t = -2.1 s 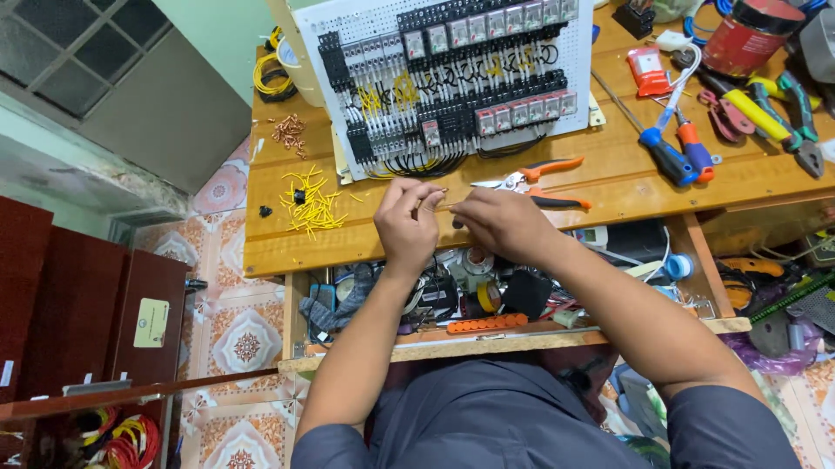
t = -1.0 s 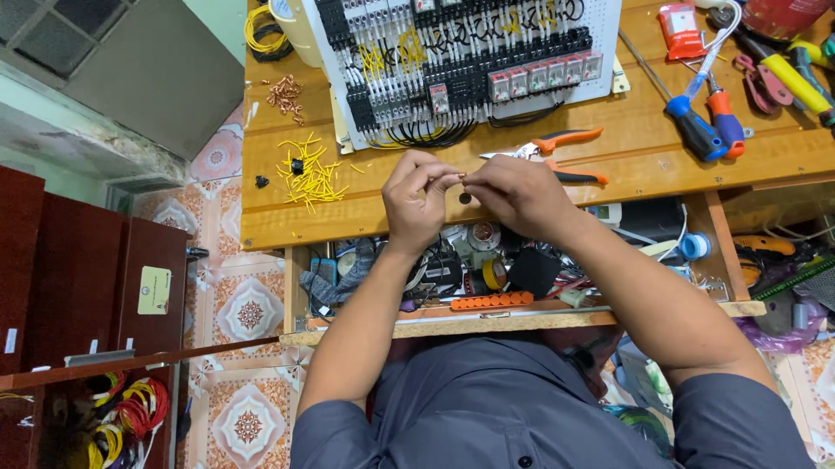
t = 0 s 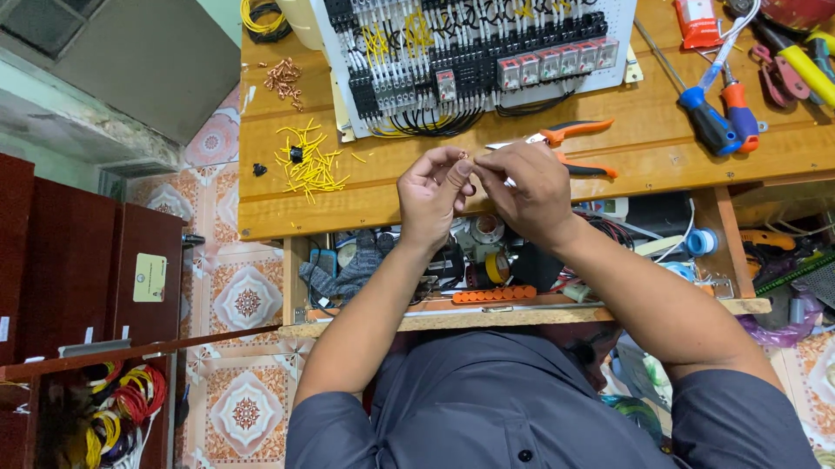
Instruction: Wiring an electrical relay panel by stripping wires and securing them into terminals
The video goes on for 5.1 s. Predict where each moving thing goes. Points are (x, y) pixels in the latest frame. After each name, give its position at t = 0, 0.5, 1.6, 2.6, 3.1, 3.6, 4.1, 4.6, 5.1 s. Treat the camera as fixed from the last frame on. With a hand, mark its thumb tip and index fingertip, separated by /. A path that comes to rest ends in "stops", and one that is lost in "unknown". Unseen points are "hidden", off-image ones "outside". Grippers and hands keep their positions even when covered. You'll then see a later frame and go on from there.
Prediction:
short thin copper wire: (467, 159) (487, 165) (477, 169) (468, 163) (466, 162) (475, 169) (477, 159) (475, 165) (458, 154)
left hand: (469, 161)/(463, 152) (470, 166)/(481, 172) (470, 173)/(473, 181) (458, 164)/(471, 160) (443, 153)/(459, 156) (475, 164)/(484, 164) (475, 167)/(473, 157) (467, 165)/(467, 161) (446, 158)/(454, 155)
right hand: (475, 163)/(476, 159) (500, 144)/(499, 143) (489, 162)/(488, 160) (477, 165)/(477, 160) (485, 158)/(483, 155) (470, 178)/(478, 158) (485, 162)/(485, 165) (484, 157)/(492, 159) (469, 161)/(477, 165)

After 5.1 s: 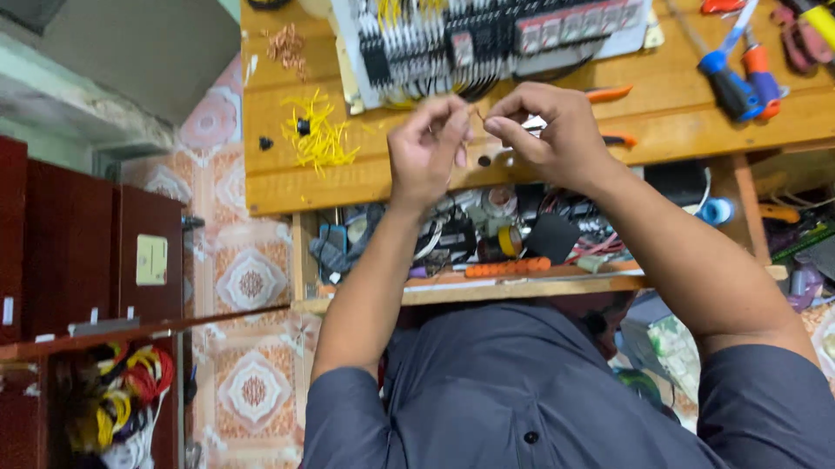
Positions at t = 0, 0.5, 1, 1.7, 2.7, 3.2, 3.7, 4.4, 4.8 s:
short thin copper wire: (476, 113) (462, 125) (435, 148) (387, 253) (262, 13) hidden hidden hidden hidden
blue and black screwdriver: (710, 61) (710, 61) (710, 61) (710, 61) (717, 55) (703, 55) outside outside outside
left hand: (465, 117)/(473, 114) (459, 132)/(461, 128) (428, 154)/(429, 150) (363, 272)/(388, 271) (270, 10)/(275, 51) (609, 90)/(607, 57) outside outside outside
right hand: (487, 122)/(494, 126) (467, 116)/(472, 122) (443, 149)/(448, 151) (400, 254)/(390, 257) (736, 75)/(737, 64) (710, 94)/(736, 62) outside outside outside

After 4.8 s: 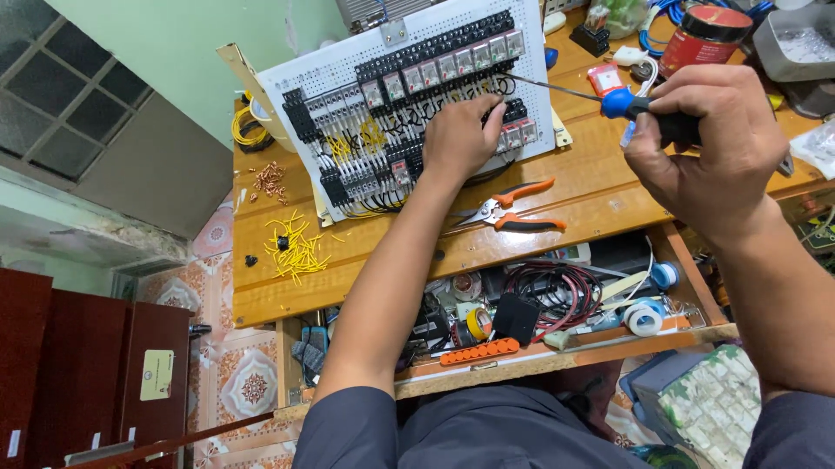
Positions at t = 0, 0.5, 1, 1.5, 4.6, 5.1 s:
blue and black screwdriver: (612, 102) (567, 82) (546, 76) (550, 81) hidden (577, 113)
left hand: (503, 107)/(498, 99) (494, 113)/(498, 88) (485, 110)/(496, 89) (494, 104)/(501, 99) (482, 97)/(480, 82) (475, 96)/(478, 80)
right hand: (647, 109)/(664, 105) (584, 87)/(586, 79) (584, 92)/(569, 51) (572, 86)/(583, 63) unknown

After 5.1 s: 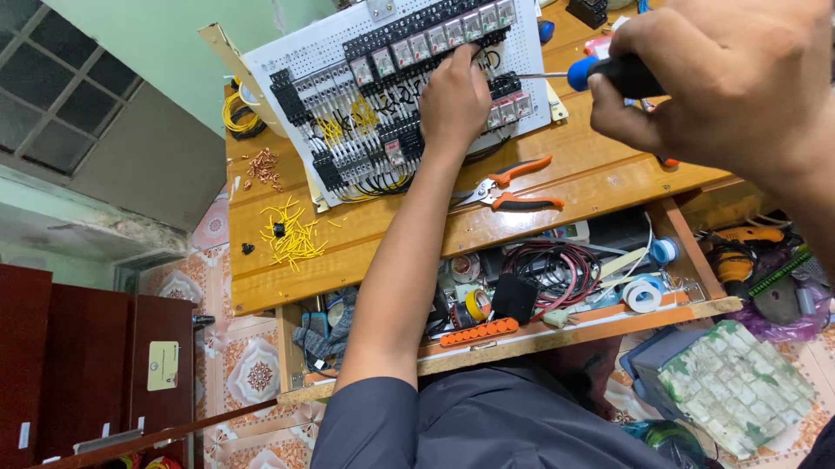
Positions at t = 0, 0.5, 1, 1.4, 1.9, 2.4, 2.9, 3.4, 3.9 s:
blue and black screwdriver: (577, 74) (577, 78) (573, 87) (556, 107) (548, 106) (551, 100) stops
left hand: (471, 68)/(473, 51) (474, 67)/(475, 51) (478, 66)/(478, 51) (477, 73)/(498, 42) (475, 71)/(496, 42) (476, 73)/(500, 34) stops
right hand: (598, 54)/(629, 42) (588, 66)/(623, 58) (585, 87)/(611, 82) (552, 123)/(595, 109) (566, 133)/(575, 118) (554, 115)/(587, 76) (571, 108)/(580, 81) (559, 113)/(588, 66) (569, 110)/(577, 49)

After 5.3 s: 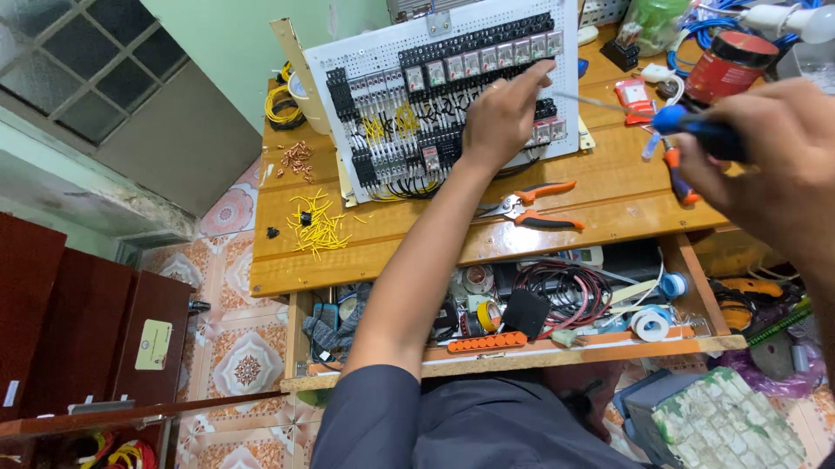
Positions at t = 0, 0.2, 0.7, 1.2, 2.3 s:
short thin copper wire: hidden hidden (444, 232) (473, 217) (447, 208)
blue and black screwdriver: (664, 119) (709, 149) (635, 187) stops
left hand: (535, 90)/(551, 66) (519, 110)/(523, 77) (419, 232)/(419, 203) (468, 221)/(478, 196) (434, 211)/(434, 211)
right hand: (684, 135)/(717, 111) (728, 166)/(758, 155) (637, 203)/(659, 198) (486, 210)/(477, 198) (462, 208)/(472, 208)

